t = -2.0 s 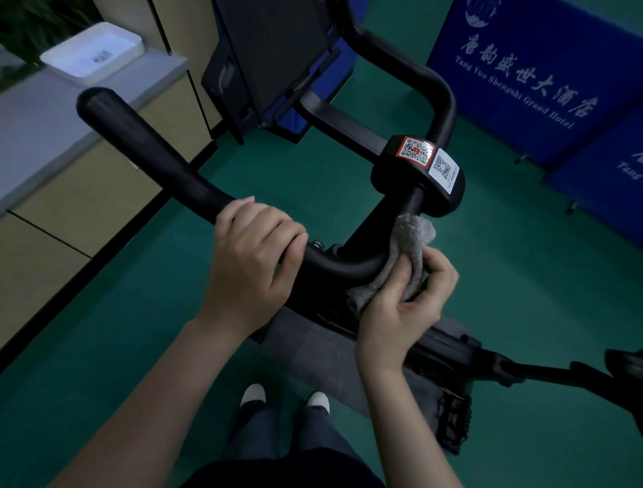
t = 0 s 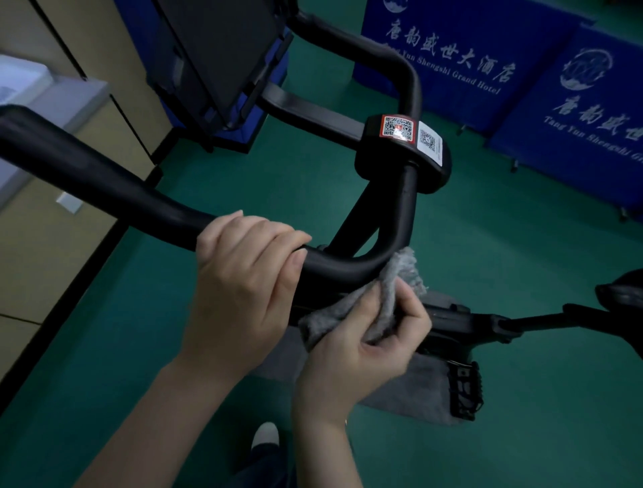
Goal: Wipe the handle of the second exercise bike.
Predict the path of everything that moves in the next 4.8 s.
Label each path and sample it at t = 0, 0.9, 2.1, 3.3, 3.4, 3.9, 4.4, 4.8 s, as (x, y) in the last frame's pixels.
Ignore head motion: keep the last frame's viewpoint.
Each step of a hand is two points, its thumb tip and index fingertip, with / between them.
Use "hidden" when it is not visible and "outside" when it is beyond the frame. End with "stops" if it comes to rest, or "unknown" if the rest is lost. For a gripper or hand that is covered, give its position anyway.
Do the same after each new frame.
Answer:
gray cleaning cloth: (374, 299) (384, 248) (399, 194) (422, 220) (425, 202) (385, 273) (394, 298) (440, 205)
left hand: (293, 236)/(299, 234) (294, 241)/(299, 240) (357, 241)/(344, 262) stops
right hand: (373, 287)/(387, 282) (332, 243)/(329, 248) (394, 197)/(385, 193) (436, 210)/(435, 203) (434, 198)/(436, 190) (403, 258)/(390, 254) (406, 268)/(396, 266) (440, 197)/(431, 189)

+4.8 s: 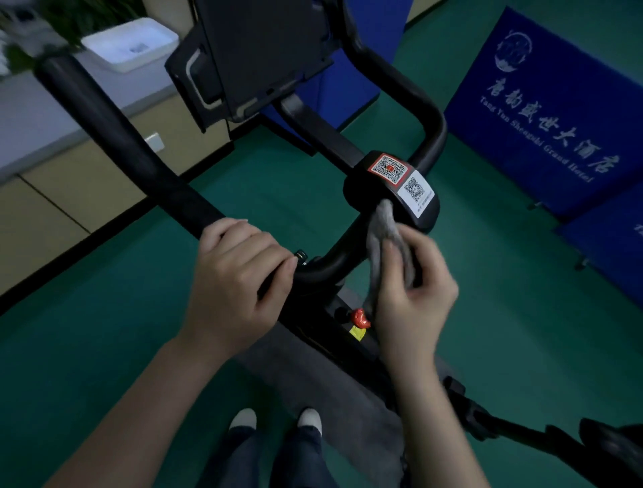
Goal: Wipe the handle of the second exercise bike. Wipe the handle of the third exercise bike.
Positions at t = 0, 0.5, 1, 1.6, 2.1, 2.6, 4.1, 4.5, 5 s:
gray cleaning cloth: (386, 250) (340, 218) (360, 235) (318, 275) outside outside hidden hidden hidden
left hand: (286, 245)/(283, 264) (292, 250)/(285, 269) (296, 254)/(288, 261) (224, 344)/(217, 326) outside outside unknown
right hand: (389, 242)/(383, 231) (332, 211)/(329, 213) (348, 220)/(338, 222) (312, 254)/(298, 250) outside unknown

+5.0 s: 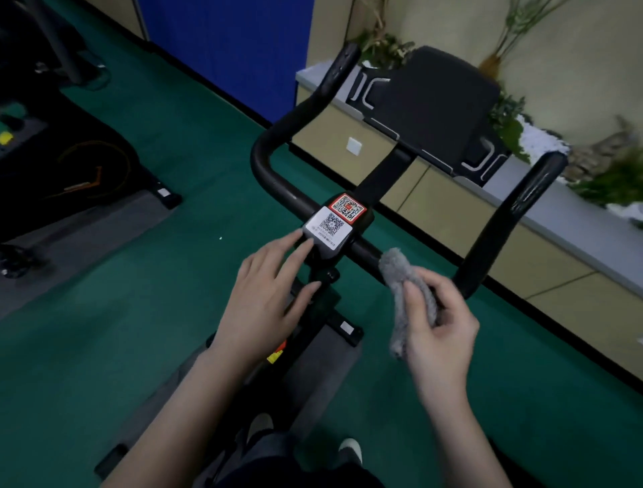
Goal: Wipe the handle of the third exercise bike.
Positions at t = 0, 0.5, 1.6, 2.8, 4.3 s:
gray cleaning cloth: (406, 294) (379, 251) (394, 256) (355, 251) (355, 304)
left hand: (316, 281)/(308, 241) (337, 244)/(335, 212) (338, 244)/(336, 213) (326, 226)/(341, 220) (358, 245)/(362, 226)
right hand: (407, 282)/(406, 271) (382, 268)/(373, 251) (375, 238)/(368, 241) (354, 257)/(351, 242) (362, 286)/(367, 271)

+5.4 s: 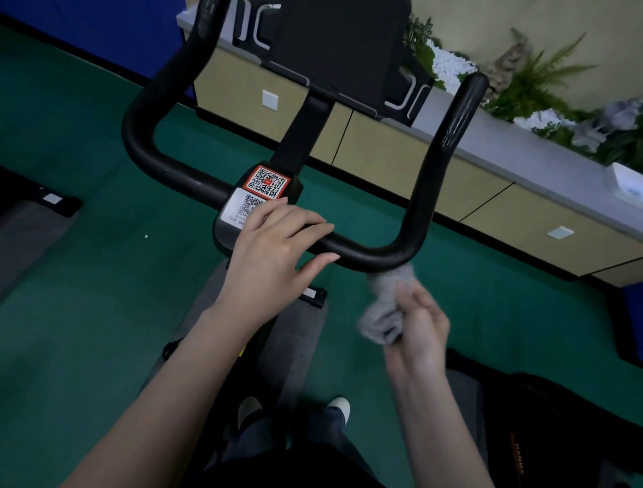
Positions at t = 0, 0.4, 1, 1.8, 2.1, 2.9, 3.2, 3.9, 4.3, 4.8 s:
gray cleaning cloth: (387, 304) (401, 263) (404, 254) (383, 249) (405, 242) (421, 255) (410, 265) (372, 292) (417, 263) (415, 237)
left hand: (335, 247)/(325, 223) (336, 246)/(327, 224) (336, 246)/(326, 223) (333, 247)/(325, 223) (332, 249)/(324, 224) (354, 260)/(344, 234) (346, 260)/(343, 233) (353, 258)/(342, 233) (385, 261)/(373, 243) (387, 259)/(376, 245)
right hand: (395, 286)/(391, 279) (392, 274)/(391, 253) (399, 267)/(393, 247) (378, 232)/(361, 238) (373, 230)/(363, 227) (432, 258)/(438, 246) (421, 267)/(427, 254) (391, 277)/(385, 264) (420, 264)/(427, 245) (414, 254)/(400, 235)

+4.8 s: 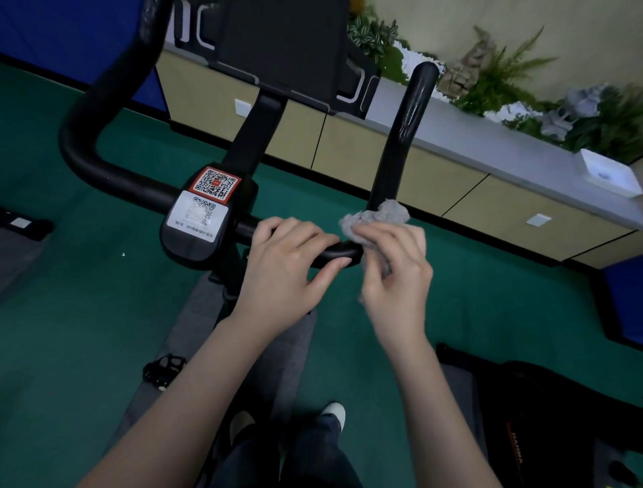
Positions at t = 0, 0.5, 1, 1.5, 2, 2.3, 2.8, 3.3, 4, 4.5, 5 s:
gray cleaning cloth: (374, 228) (371, 205) (366, 194) (378, 194) (394, 205) (399, 218) (388, 230) (373, 257) (406, 183) (406, 178) (388, 163)
left hand: (346, 253)/(336, 240) (347, 254)/(336, 241) (375, 246)/(350, 240) (378, 243)/(358, 235) (378, 240)/(360, 233) (376, 242)/(360, 232) (378, 240)/(361, 232) (388, 235)/(362, 223) (390, 218)/(370, 203) stops
right hand: (374, 246)/(359, 228) (363, 213)/(350, 212) (354, 197)/(353, 206) (361, 191)/(360, 206) (396, 212)/(388, 197) (403, 219)/(407, 207) (394, 222)/(390, 218) (376, 230)/(369, 222) (409, 181)/(409, 171) (400, 179)/(395, 167) (378, 165)/(370, 170)

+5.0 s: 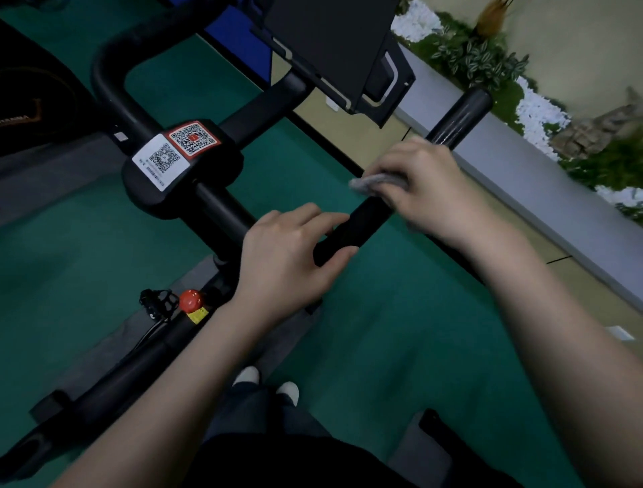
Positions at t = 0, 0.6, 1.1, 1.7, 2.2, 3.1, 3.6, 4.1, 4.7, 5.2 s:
gray cleaning cloth: (384, 183) (379, 189) (373, 184) (385, 239) (360, 273) (427, 187) (455, 145) (437, 152) (454, 147) (474, 138)
left hand: (355, 242)/(348, 217) (353, 245)/(343, 216) (351, 243)/(340, 219) (368, 228)/(357, 200) (371, 226)/(370, 194) (390, 204)/(382, 179) (392, 202)/(386, 181) (391, 204)/(386, 181) (402, 192)/(390, 170) (412, 173)/(415, 151)
right hand: (371, 182)/(362, 184) (355, 192)/(352, 201) (372, 180)/(361, 186) (391, 233)/(383, 223) (364, 242)/(355, 221) (430, 187)/(438, 176) (452, 143)/(464, 127) (426, 157)/(428, 142) (453, 146)/(459, 133) (491, 127)/(496, 117)

